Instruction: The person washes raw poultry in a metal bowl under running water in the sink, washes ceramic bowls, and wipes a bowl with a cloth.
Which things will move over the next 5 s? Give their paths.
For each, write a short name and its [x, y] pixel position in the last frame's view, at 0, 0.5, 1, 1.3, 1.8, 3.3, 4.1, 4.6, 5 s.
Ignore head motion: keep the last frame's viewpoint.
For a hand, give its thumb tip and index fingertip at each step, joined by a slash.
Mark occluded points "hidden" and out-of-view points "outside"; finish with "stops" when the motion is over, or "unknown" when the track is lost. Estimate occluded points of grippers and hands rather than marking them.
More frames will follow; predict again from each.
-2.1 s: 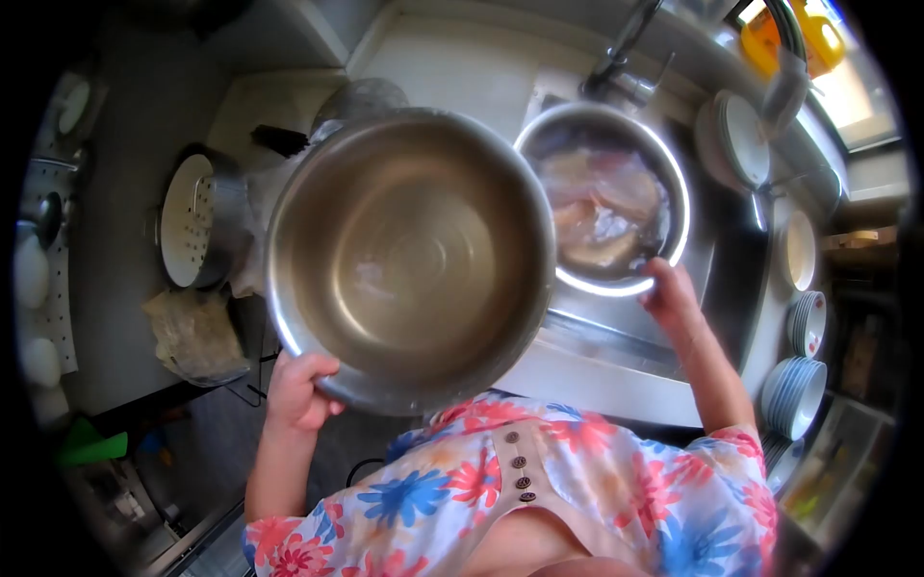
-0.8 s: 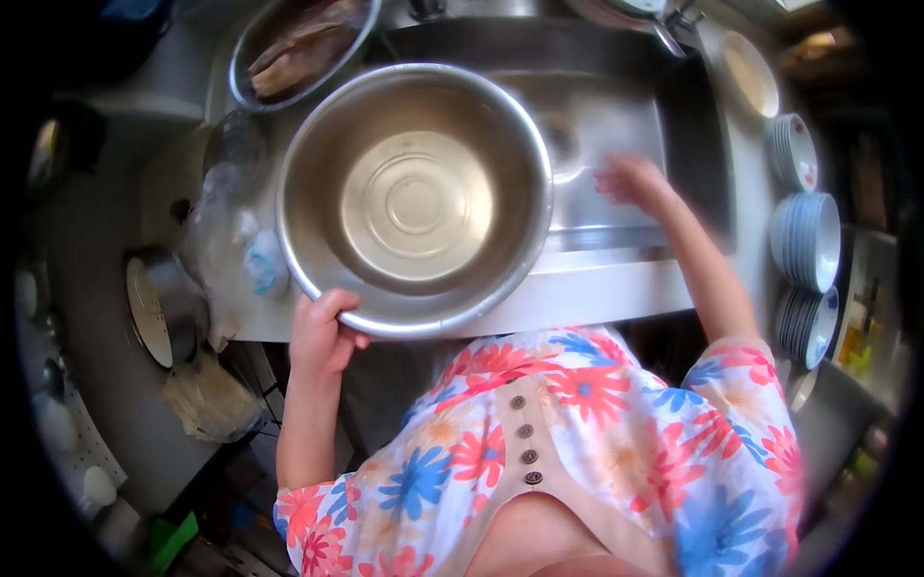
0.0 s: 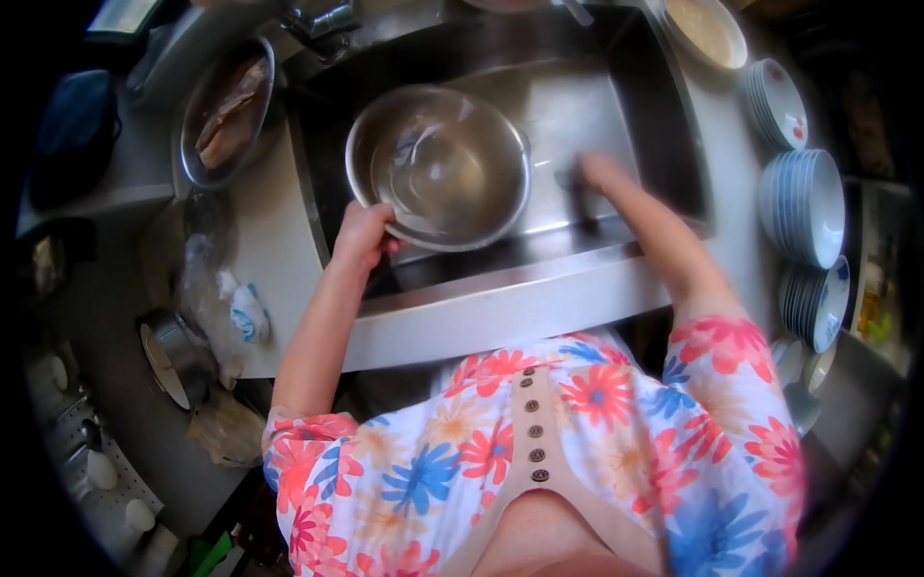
large steel basin: [437, 167] [485, 138] [478, 136] [401, 143] [431, 141] [427, 120] [438, 145] [460, 160] [524, 162]
dark scouring pad: [572, 177] [577, 163] [596, 153] [598, 144] [600, 128] stops
left hand: [393, 213]/[398, 210] [428, 166]/[413, 130] [381, 177]/[410, 122] [355, 214]/[325, 175] [390, 212]/[396, 210] [349, 202]/[320, 154] [404, 203]/[404, 198] [417, 204]/[416, 201] [451, 198]/[446, 200]
right hand: [585, 174]/[583, 167] [583, 166]/[585, 156] [606, 149]/[604, 144] [569, 110]/[558, 98] [381, 5]/outside [489, 139]/[493, 139] [530, 169]/[527, 167] [391, 103]/[388, 101] [551, 228]/[553, 196]

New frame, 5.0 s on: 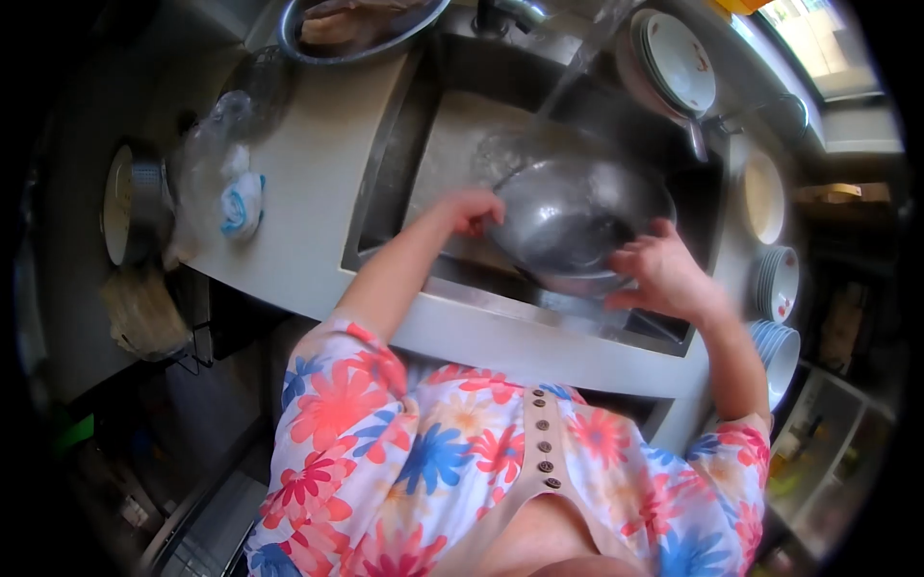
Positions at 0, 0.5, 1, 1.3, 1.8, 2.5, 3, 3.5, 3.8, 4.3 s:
large steel basin: [580, 224] [549, 228] [525, 183] [518, 181] [520, 180] [570, 172] stops
white and blue dishcloth: [241, 206] [241, 206] [241, 206] [241, 206] [241, 206] [241, 206] [325, 145] [436, 157] [487, 166] [548, 180]
white ceramic bowl: [781, 365] [781, 365] [781, 365] [781, 365] [781, 365] [773, 399] [793, 406] [601, 192] [538, 150] [553, 148]
left hand: [500, 216]/[495, 215] [486, 209]/[487, 219] [453, 173]/[456, 156] [446, 170]/[445, 155] [459, 177]/[453, 165] [405, 183]/[410, 168] [307, 127]/[313, 117] [576, 174]/[572, 170] [510, 148]/[513, 111] [538, 143]/[533, 116]
right hand: [610, 290]/[620, 267] [551, 200]/[577, 190] [549, 259]/[548, 252] [638, 277]/[635, 268] [707, 436]/[701, 434] [763, 431]/[757, 435] [776, 449]/[776, 440] [632, 239]/[624, 239] [565, 193]/[573, 185] [547, 186]/[551, 167]

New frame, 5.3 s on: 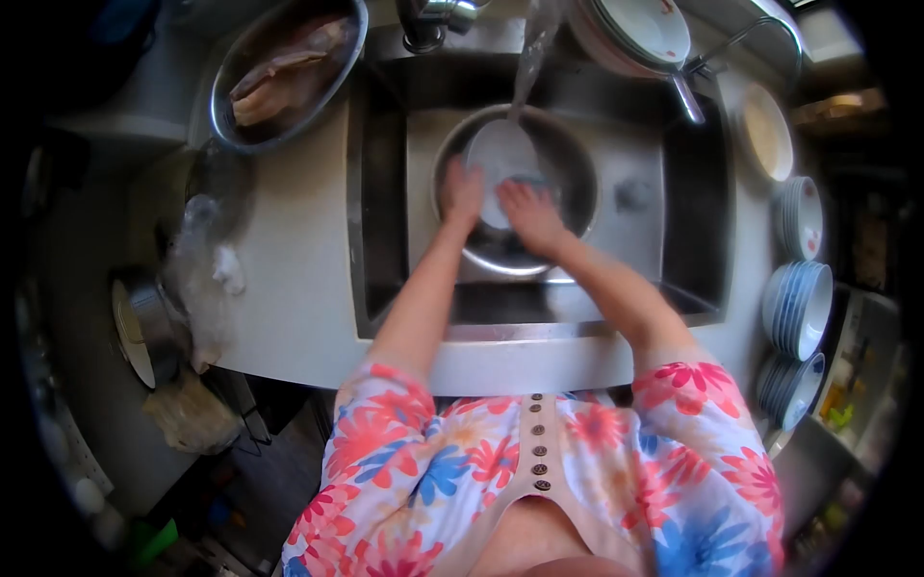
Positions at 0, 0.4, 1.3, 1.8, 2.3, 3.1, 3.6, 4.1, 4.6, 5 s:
white and blue dishcloth: [525, 189] [530, 186] [511, 194] [531, 189] [538, 148] [525, 188] [552, 196] [524, 179] [489, 159] [518, 165]
white ceramic bowl: [501, 166] [503, 168] [496, 166] [507, 184] [495, 192] [498, 192] [516, 190] [488, 194] [490, 188] [477, 190]
left hand: [480, 168]/[459, 155] [480, 166]/[459, 154] [483, 159]/[460, 149] [480, 158]/[470, 159] [494, 197]/[493, 193] [505, 220]/[507, 198] [513, 228]/[519, 204] [463, 188]/[476, 172] [481, 191]/[484, 177] [477, 191]/[479, 174]
right hand: [510, 219]/[498, 192] [516, 222]/[500, 193] [515, 159]/[515, 153] [536, 237]/[525, 221] [546, 165]/[533, 145] [486, 133]/[491, 145] [535, 145]/[518, 158] [520, 145]/[520, 132] [497, 174]/[496, 155] [520, 153]/[518, 162]

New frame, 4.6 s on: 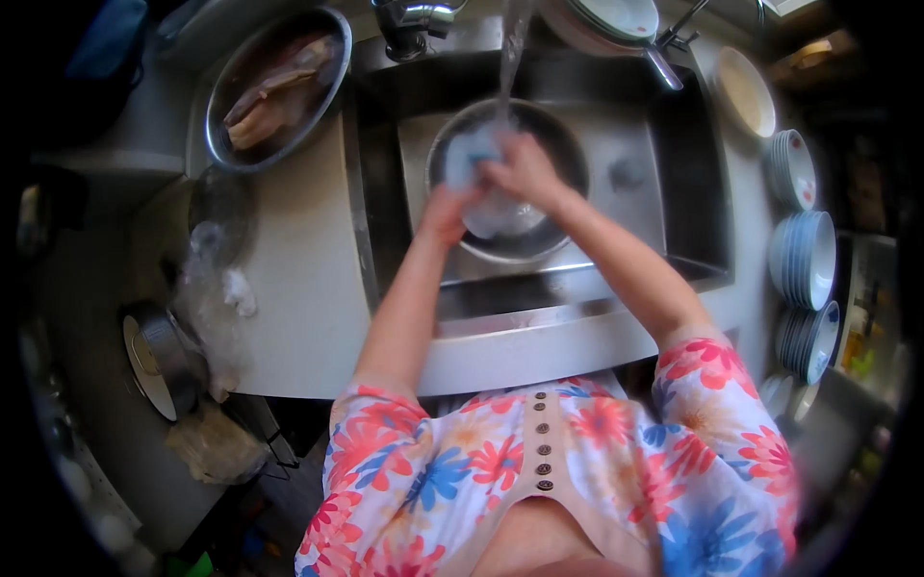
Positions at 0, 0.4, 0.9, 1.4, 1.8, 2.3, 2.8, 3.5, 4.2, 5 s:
white and blue dishcloth: [484, 153] [512, 159] [512, 169] [532, 171] [534, 184] [536, 199] [538, 212] stops
white ceramic bowl: [488, 183] [475, 186] [478, 174] [466, 186] [501, 190] [504, 167] [554, 161] [594, 198] [306, 285] [296, 296]
white ceramic bowl: [820, 260] [820, 260] [820, 260] [820, 260] [820, 260] [820, 260] [820, 260] [820, 260] [826, 251] [553, 194]
left hand: [480, 187]/[481, 173] [476, 186]/[475, 170] [477, 169]/[483, 161] [462, 186]/[465, 169] [507, 223]/[507, 207] [504, 216]/[517, 196] [506, 216]/[521, 196] [574, 207]/[562, 175] [326, 340]/[313, 321] [524, 230]/[506, 202]
right hand: [493, 166]/[489, 149] [513, 147]/[511, 157] [519, 192]/[531, 172] [533, 164]/[525, 166] [514, 145]/[514, 150] [536, 194]/[531, 175] [599, 184]/[593, 147] [822, 243]/[824, 231] [847, 258]/[844, 252] [614, 197]/[606, 194]

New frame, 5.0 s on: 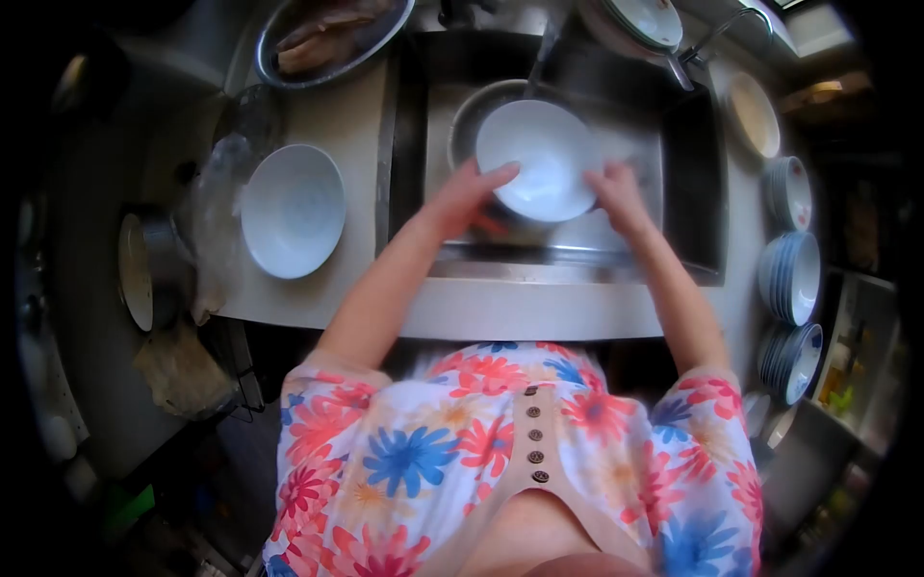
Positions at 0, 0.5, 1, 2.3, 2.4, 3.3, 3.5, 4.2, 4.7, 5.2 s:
white and blue dishcloth: [529, 182] [531, 180] [541, 150] [534, 150] [530, 156] [534, 153] [523, 147] [505, 143] [503, 194] [535, 110]
white ceramic bowl: [537, 160] [498, 145] [502, 132] [512, 132] [512, 136] [512, 138] [514, 135] [527, 187] [513, 135] [520, 157]
left hand: [503, 177]/[493, 160] [477, 147]/[474, 108] [505, 123]/[486, 116] [494, 119]/[474, 124] [491, 118]/[475, 125] [492, 117]/[475, 124] [489, 118]/[475, 118] [499, 155]/[509, 143] [478, 139]/[477, 104] [488, 131]/[501, 106]
right hand: [592, 171]/[587, 170] [536, 174]/[531, 164] [511, 182]/[509, 167] [505, 180]/[498, 168] [512, 181]/[505, 168] [520, 183]/[514, 166] [497, 167]/[491, 164] [516, 141]/[507, 130] [506, 165]/[494, 165] [541, 127]/[540, 117]

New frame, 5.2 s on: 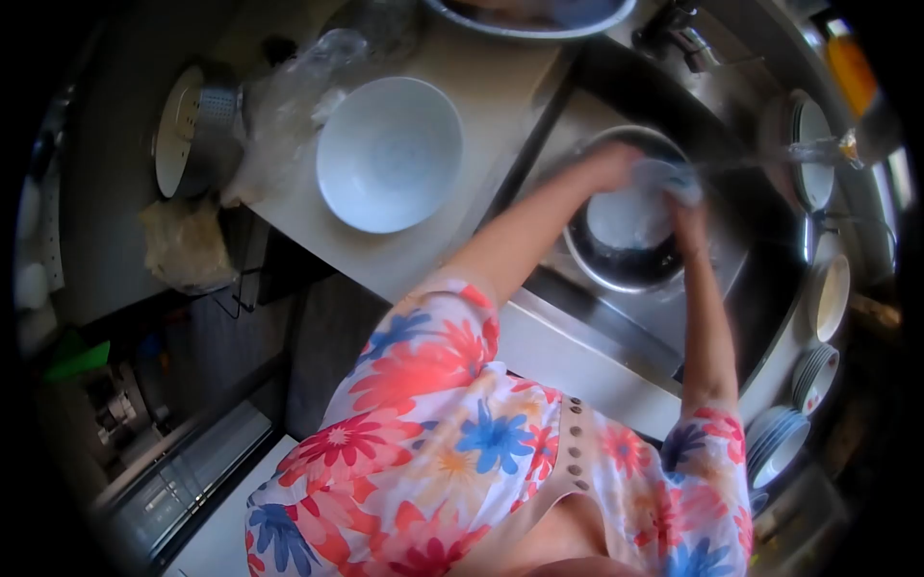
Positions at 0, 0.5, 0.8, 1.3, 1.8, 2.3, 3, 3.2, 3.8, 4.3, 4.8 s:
white and blue dishcloth: [670, 179] [667, 198] [675, 220] [656, 222] [636, 223] [636, 223] [636, 223] [636, 223] [639, 221] [641, 219] [650, 234]
white ceramic bowl: [630, 211] [640, 199] [659, 183] [657, 237] [385, 93] [370, 125] [384, 129] [389, 143] stops
white ceramic bowl: [781, 450] [781, 450] [781, 450] [781, 450] [781, 450] [772, 458] [770, 470] [778, 484] [616, 211] [640, 192] [633, 186]
left hand: [621, 175]/[644, 156] [614, 184]/[619, 162] [626, 183]/[655, 160] [645, 236]/[679, 236] [328, 163]/[315, 108] [312, 159]/[319, 148] [332, 156]/[314, 133] [348, 147]/[337, 119] [590, 220]/[604, 179] [621, 190]/[615, 161] [630, 182]/[608, 165]
right hand: [665, 196]/[668, 186] [652, 197]/[653, 188] [677, 227]/[677, 210] [710, 273]/[712, 260] [786, 419]/[791, 411] [772, 468]/[784, 468] [762, 502]/[763, 496] [772, 511]/[775, 503] [669, 219]/[680, 209] [627, 241]/[628, 231] [598, 230]/[602, 214]

